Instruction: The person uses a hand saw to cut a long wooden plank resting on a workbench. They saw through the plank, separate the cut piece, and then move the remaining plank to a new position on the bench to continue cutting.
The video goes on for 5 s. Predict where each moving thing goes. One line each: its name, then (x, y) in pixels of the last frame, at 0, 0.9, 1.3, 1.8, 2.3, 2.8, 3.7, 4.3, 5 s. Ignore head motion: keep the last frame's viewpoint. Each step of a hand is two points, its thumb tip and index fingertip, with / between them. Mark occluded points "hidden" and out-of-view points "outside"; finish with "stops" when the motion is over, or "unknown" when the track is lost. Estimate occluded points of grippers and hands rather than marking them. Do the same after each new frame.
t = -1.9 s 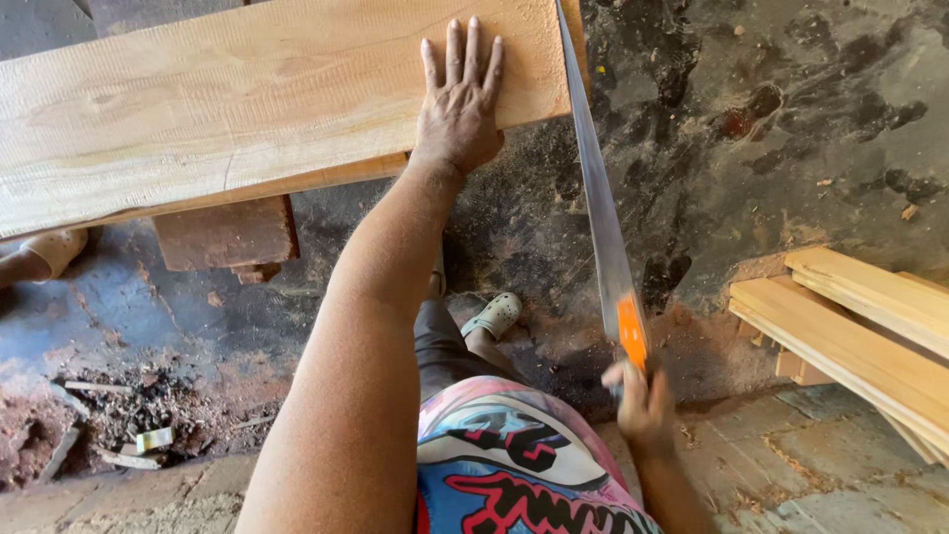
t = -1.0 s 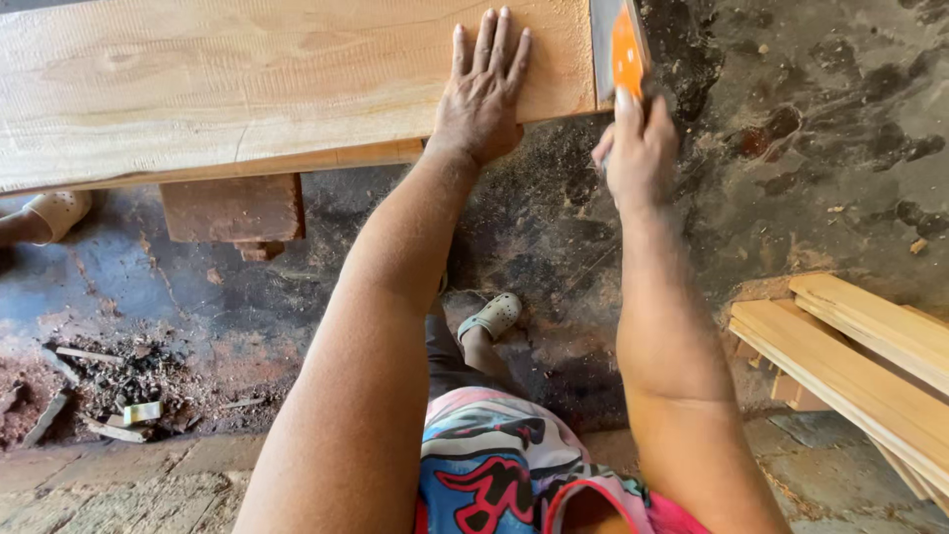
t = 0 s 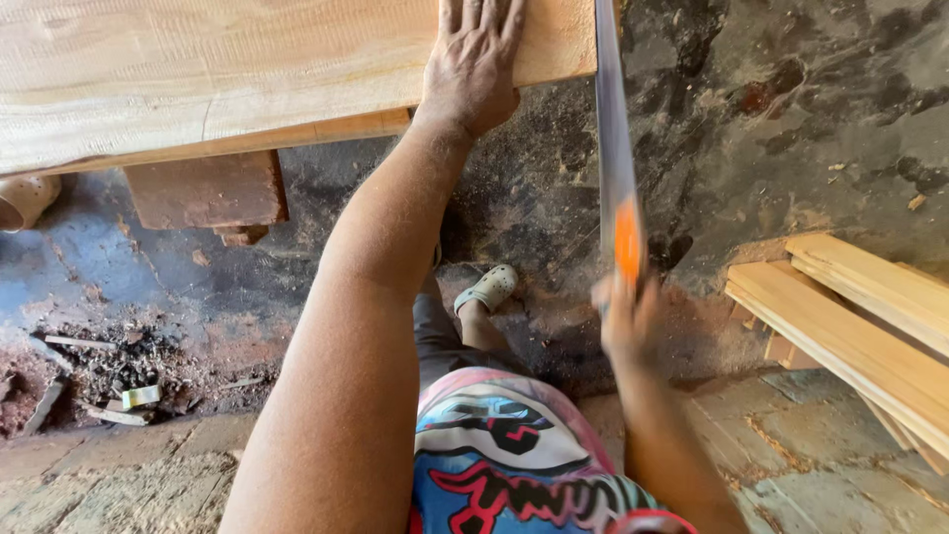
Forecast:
hand saw with orange handle: (615, 163) (615, 155) (620, 10) (622, 17) (622, 79) (624, 149) (620, 120) (621, 163) (625, 207)
left hand: (492, 71)/outside (499, 75)/outside (511, 81)/outside (490, 79)/outside (495, 73)/outside (496, 74)/outside (505, 75)/outside (504, 63)/outside (505, 66)/outside
right hand: (623, 270)/(614, 265) (625, 268)/(609, 276) (633, 117)/(632, 116) (632, 134)/(622, 143) (633, 197)/(627, 190) (637, 257)/(631, 242) (634, 235)/(624, 229) (632, 275)/(622, 273) (631, 313)/(620, 315)

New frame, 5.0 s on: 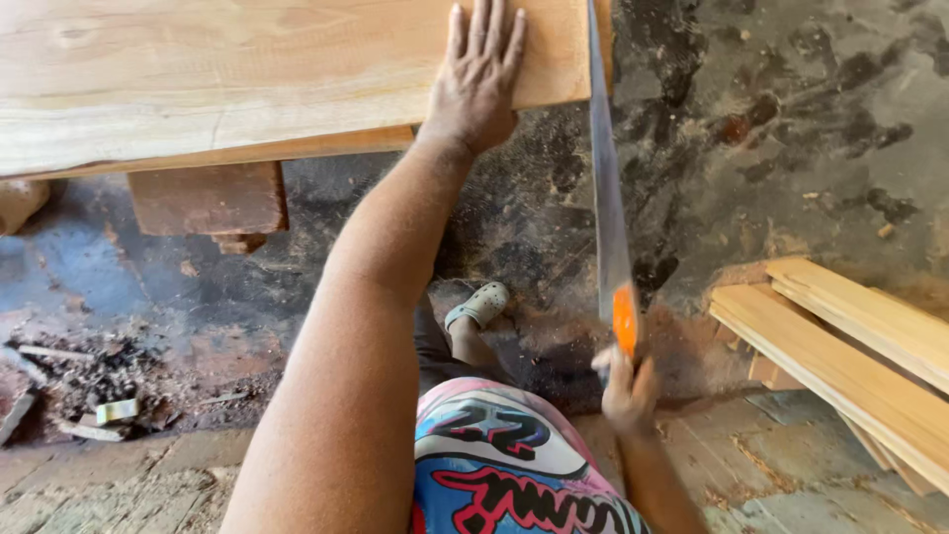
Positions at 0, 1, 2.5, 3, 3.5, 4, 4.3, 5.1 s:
hand saw with orange handle: (611, 223) (614, 18) (617, 101) (606, 46) (610, 61) (621, 82) (615, 213) (613, 67)
right hand: (618, 325)/(607, 327) (608, 90)/(632, 69) (608, 219)/(616, 219) (597, 158)/(610, 153) (598, 174)/(615, 167) (605, 202)/(616, 195) (611, 334)/(618, 324) (610, 198)/(618, 195)

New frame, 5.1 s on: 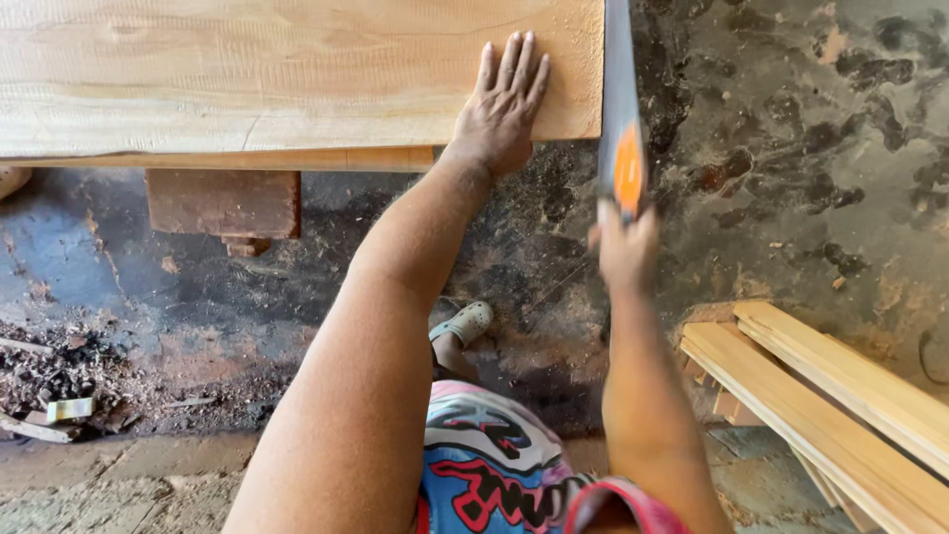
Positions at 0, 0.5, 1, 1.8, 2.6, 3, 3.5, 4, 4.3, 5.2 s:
hand saw with orange handle: (621, 104) (615, 156) (607, 225) (625, 80) (599, 249) (616, 138) (611, 85) (618, 28) (607, 191) (629, 361)
left hand: (507, 117)/(546, 51) (509, 120)/(549, 55) (509, 119)/(541, 56) (509, 111)/(545, 38) (504, 101)/(535, 29) (508, 110)/(538, 36) (498, 114)/(532, 44) (499, 99)/(538, 39) (497, 113)/(546, 52) (505, 135)/(537, 38)
right hand: (605, 224)/(612, 223) (599, 275)/(605, 269) (593, 320)/(599, 312) (600, 183)/(607, 176) (587, 348)/(598, 331) (593, 248)/(596, 248) (590, 193)/(598, 190) (599, 156)/(604, 156) (592, 329)/(598, 320) (622, 376)/(626, 380)

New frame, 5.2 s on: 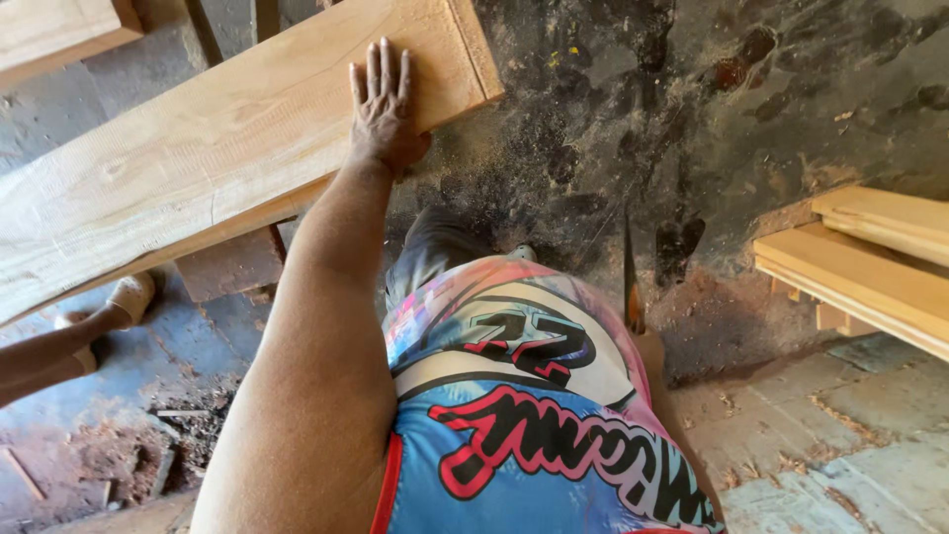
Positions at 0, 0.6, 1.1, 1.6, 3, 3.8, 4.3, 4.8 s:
hand saw with orange handle: (630, 282) (641, 288) (604, 233) (586, 229) (598, 261) (608, 255) stops
long wide wooden plank: (245, 156) (234, 191) (312, 289) (345, 309) (403, 262) (423, 257) (427, 236) (431, 239)
left hand: (421, 135)/(402, 46) (403, 119)/(360, 64) (406, 186)/(372, 150) (428, 218)/(399, 191) (543, 189)/(563, 193) (564, 192)/(574, 209) (568, 171)/(582, 206) (566, 179)/(575, 212)
right hand: (627, 298)/(636, 300) (628, 308)/(627, 323) (628, 269)/(637, 287) (633, 277)/(644, 292) (638, 298)/(645, 304) (638, 290)/(648, 297) stops

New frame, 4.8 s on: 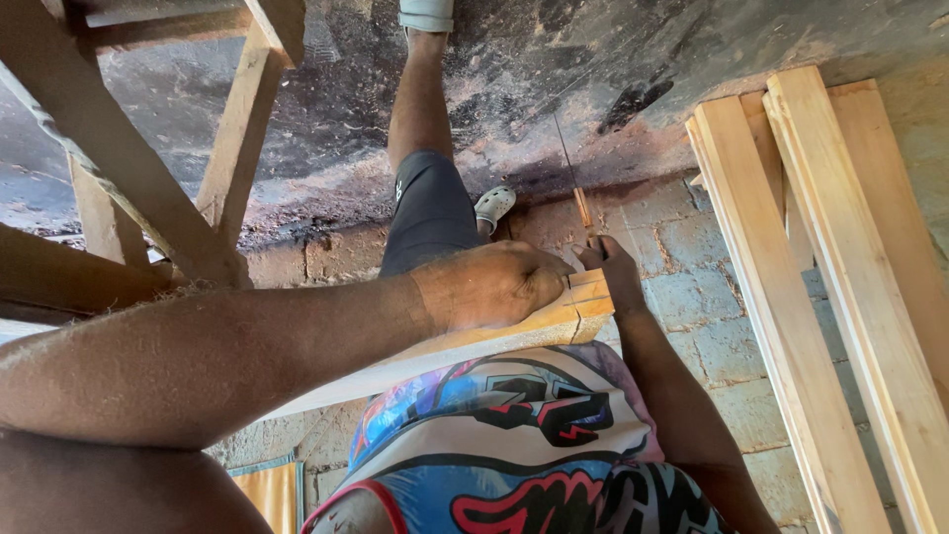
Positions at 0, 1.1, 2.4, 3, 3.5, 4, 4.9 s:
hand saw with orange handle: (572, 175) (732, 86) (662, 434) (683, 402) (637, 412) (616, 424) (741, 375)
long wide wooden plank: (326, 383) (190, 527) outside stops
left hand: (558, 283)/(549, 301) (471, 388)/(449, 314) (465, 412)/(330, 387) (464, 407)/(338, 374) (472, 406)/(349, 364) (472, 419)/(342, 389) (483, 429)/(363, 392)
right hand: (577, 250)/(585, 257) (689, 257)/(699, 234) (623, 459)/(611, 426) (639, 433)/(627, 404) (611, 454)/(610, 433) (593, 467)/(592, 447) (663, 389)/(657, 355)

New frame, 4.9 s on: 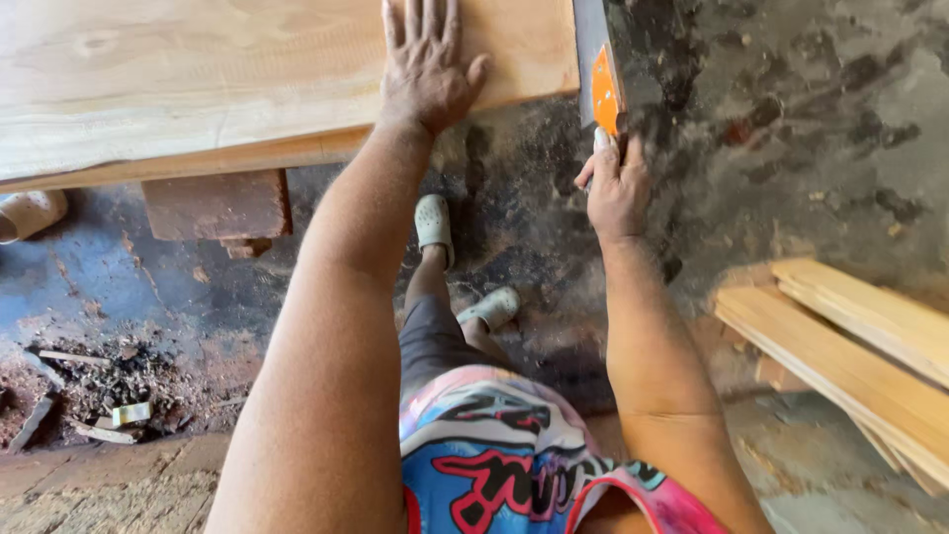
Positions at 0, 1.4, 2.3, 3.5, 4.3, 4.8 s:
hand saw with orange handle: (596, 52) (607, 230) outside (100, 378) outside outside
left hand: (485, 46)/outside (479, 65)/(444, 1) (487, 90)/(449, 22) (327, 491)/(301, 479) outside outside
right hand: (607, 158)/(600, 155) (625, 335)/(616, 328) (635, 76)/(617, 87) (296, 417)/(298, 400) outside outside

